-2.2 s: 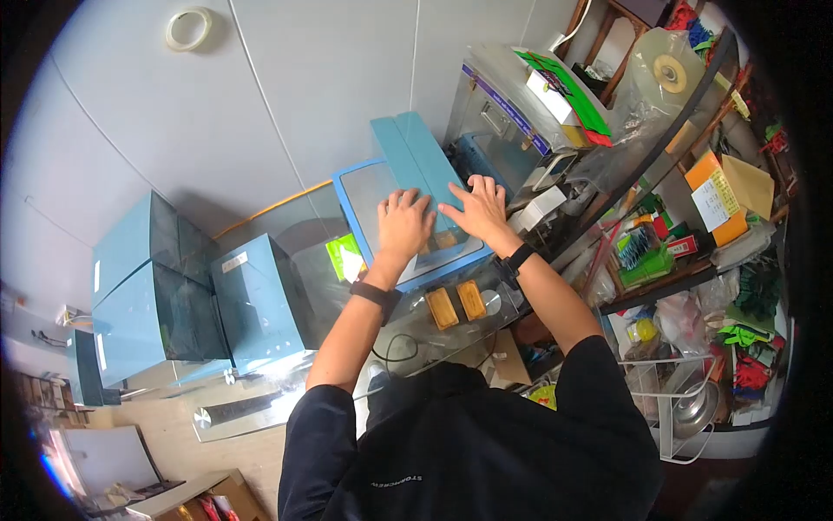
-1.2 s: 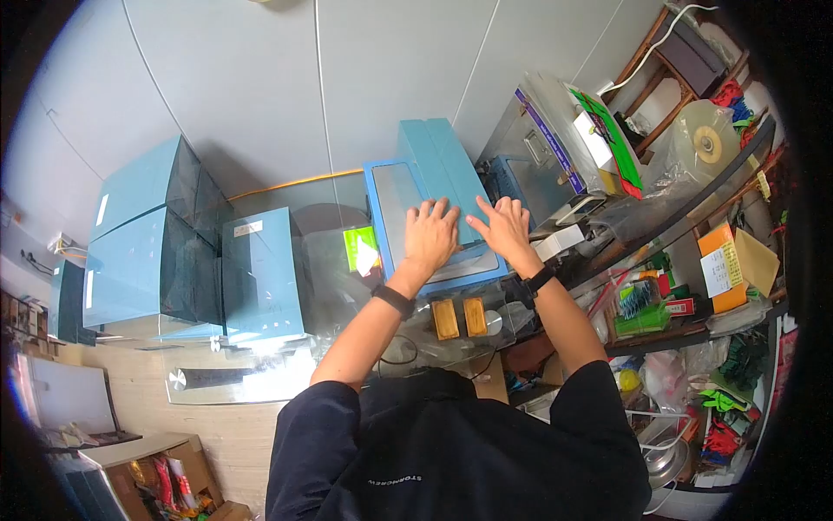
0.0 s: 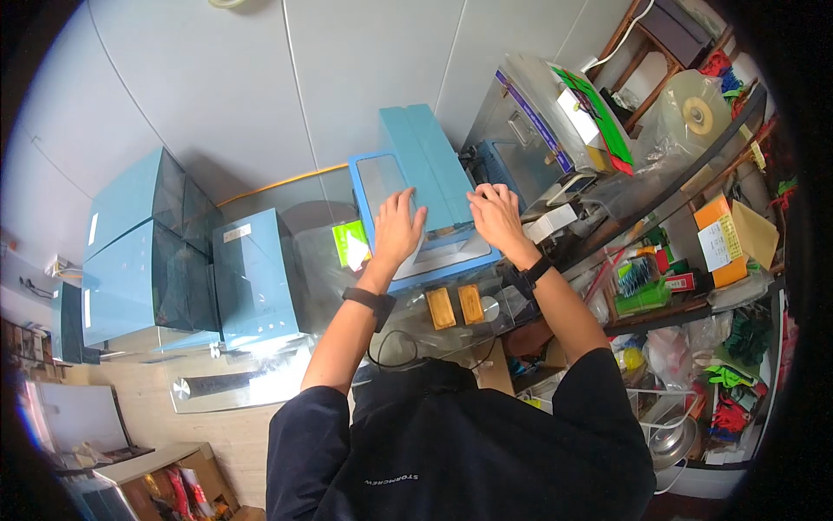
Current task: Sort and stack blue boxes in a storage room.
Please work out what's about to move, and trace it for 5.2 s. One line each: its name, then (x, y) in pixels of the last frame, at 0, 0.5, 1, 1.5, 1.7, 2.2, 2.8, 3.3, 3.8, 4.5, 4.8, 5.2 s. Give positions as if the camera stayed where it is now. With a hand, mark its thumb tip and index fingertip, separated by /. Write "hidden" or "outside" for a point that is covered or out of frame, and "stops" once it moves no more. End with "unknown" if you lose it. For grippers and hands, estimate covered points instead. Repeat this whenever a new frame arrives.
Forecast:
large blue box with lid seam: (428, 167) (408, 176) (414, 184) (431, 206) (439, 216) (438, 216) (431, 240) (260, 469) outside hidden hidden hidden
left hand: (423, 211)/(410, 189) (419, 247)/(417, 248) (422, 244)/(408, 224) (389, 265)/(355, 232) (404, 298)/(351, 231) (396, 294)/(343, 234) (399, 314)/(326, 261) (272, 510)/(197, 472) outside unknown
right hand: (473, 207)/(471, 197) (468, 207)/(468, 195) (463, 224)/(466, 213) (420, 272)/(422, 252) (430, 269)/(423, 246) (513, 194)/(510, 190) (509, 204)/(497, 201) (369, 360)/(365, 336) (146, 479)/(149, 471) unknown

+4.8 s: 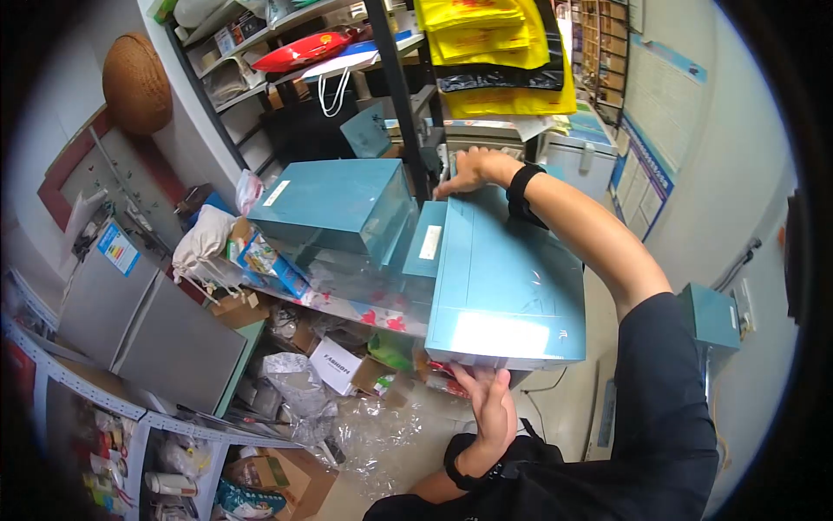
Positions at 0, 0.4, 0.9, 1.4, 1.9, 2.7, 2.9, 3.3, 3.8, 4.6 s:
large blue box with lid seam: (505, 280) (512, 257) (505, 255) (507, 239) (483, 224) (465, 250) (465, 250) (465, 250) hidden hidden
small plastic-wrapped blue box: (711, 317) (711, 317) (711, 317) (711, 317) (711, 317) (711, 317) (711, 317) (698, 341) (699, 339) (661, 494)
left hand: (508, 374)/(455, 345) (495, 383)/(467, 344) (409, 366)/(425, 337) (548, 333)/(501, 300) (545, 298)/(512, 262) (696, 301)/(691, 295) (698, 286)/(691, 278) (690, 320)/(683, 321) (697, 318)/(686, 330) (641, 471)/(639, 458)
right hand: (439, 196)/(467, 158) (535, 220)/(537, 167) (554, 354)/(581, 271) (587, 285)/(606, 232) (547, 292)/(581, 232) (701, 361)/(700, 360) (706, 350)/(697, 359) (711, 366)/(697, 374) (722, 353)/(710, 359) outside

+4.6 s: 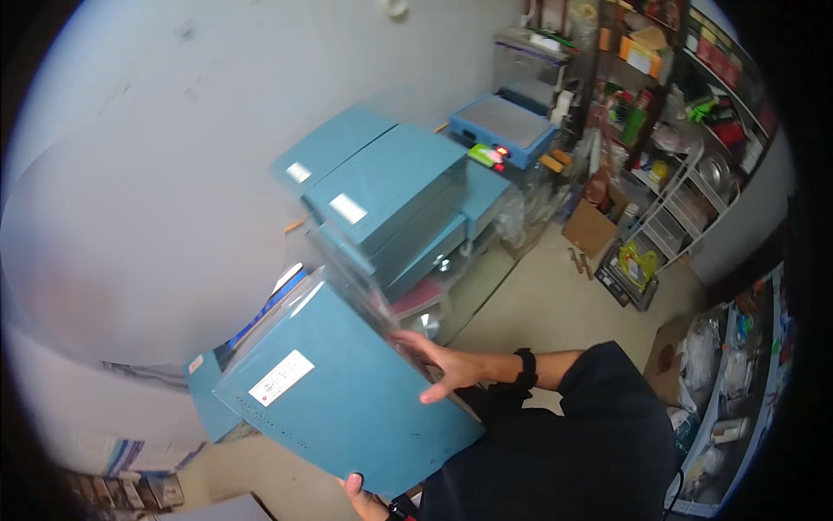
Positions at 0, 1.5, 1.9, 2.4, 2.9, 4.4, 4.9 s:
small plastic-wrapped blue box: (345, 391) (525, 79) (510, 84) (519, 66) stops
left hand: (355, 473)/(344, 451) (500, 85)/(498, 85) (489, 94)/(479, 93) (531, 67)/(519, 61) (534, 67)/(527, 62) unknown
right hand: (419, 398)/(391, 333) (539, 85)/(554, 77) (521, 106)/(540, 87) (536, 78)/(540, 59) (536, 67)/(530, 61) stops

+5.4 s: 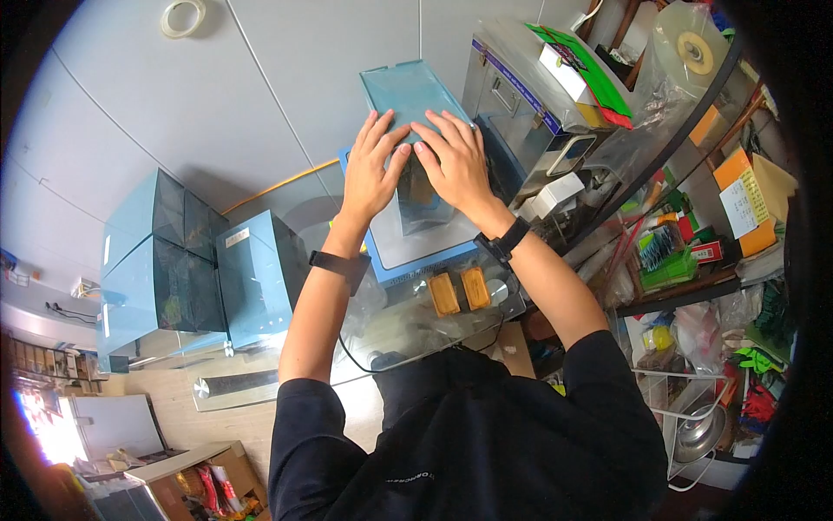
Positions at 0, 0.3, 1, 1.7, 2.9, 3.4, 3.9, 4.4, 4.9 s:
small plastic-wrapped blue box: (416, 123) (415, 121) (415, 133) (404, 161) (403, 104) (411, 103) (404, 105) (405, 110) (408, 113)

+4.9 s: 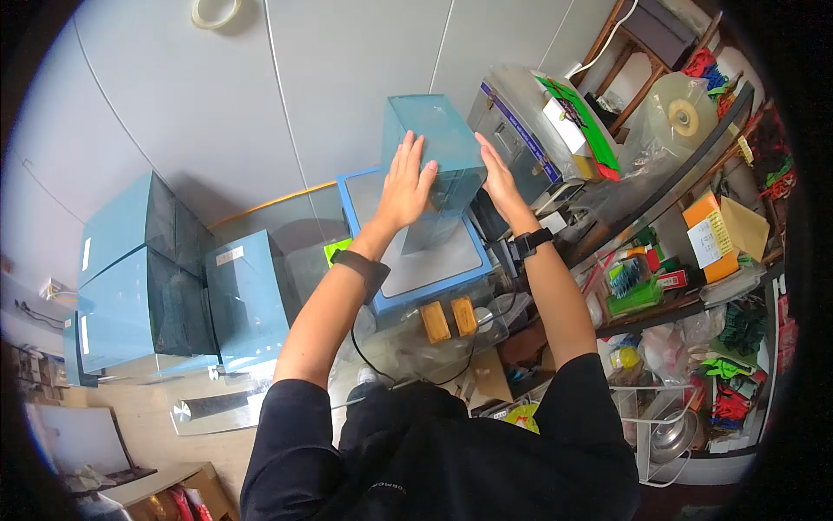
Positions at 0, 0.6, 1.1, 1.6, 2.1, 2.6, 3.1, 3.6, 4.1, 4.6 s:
small plastic-wrapped blue box: (436, 154) (415, 160) (412, 165) (407, 163) (406, 144) (424, 146) (447, 241) (423, 204) (417, 202) (419, 196)
left hand: (432, 165)/(418, 139) (430, 167)/(402, 151) unknown
right hand: (483, 147)/(474, 134) (490, 144)/(473, 133) (489, 144)/(473, 133) (486, 147)/(471, 139) (478, 98)/(469, 102) (481, 117)/(472, 122) (511, 285)/(514, 272) (475, 242)/(483, 224) (456, 252)/(459, 231) (440, 236)/(444, 213)

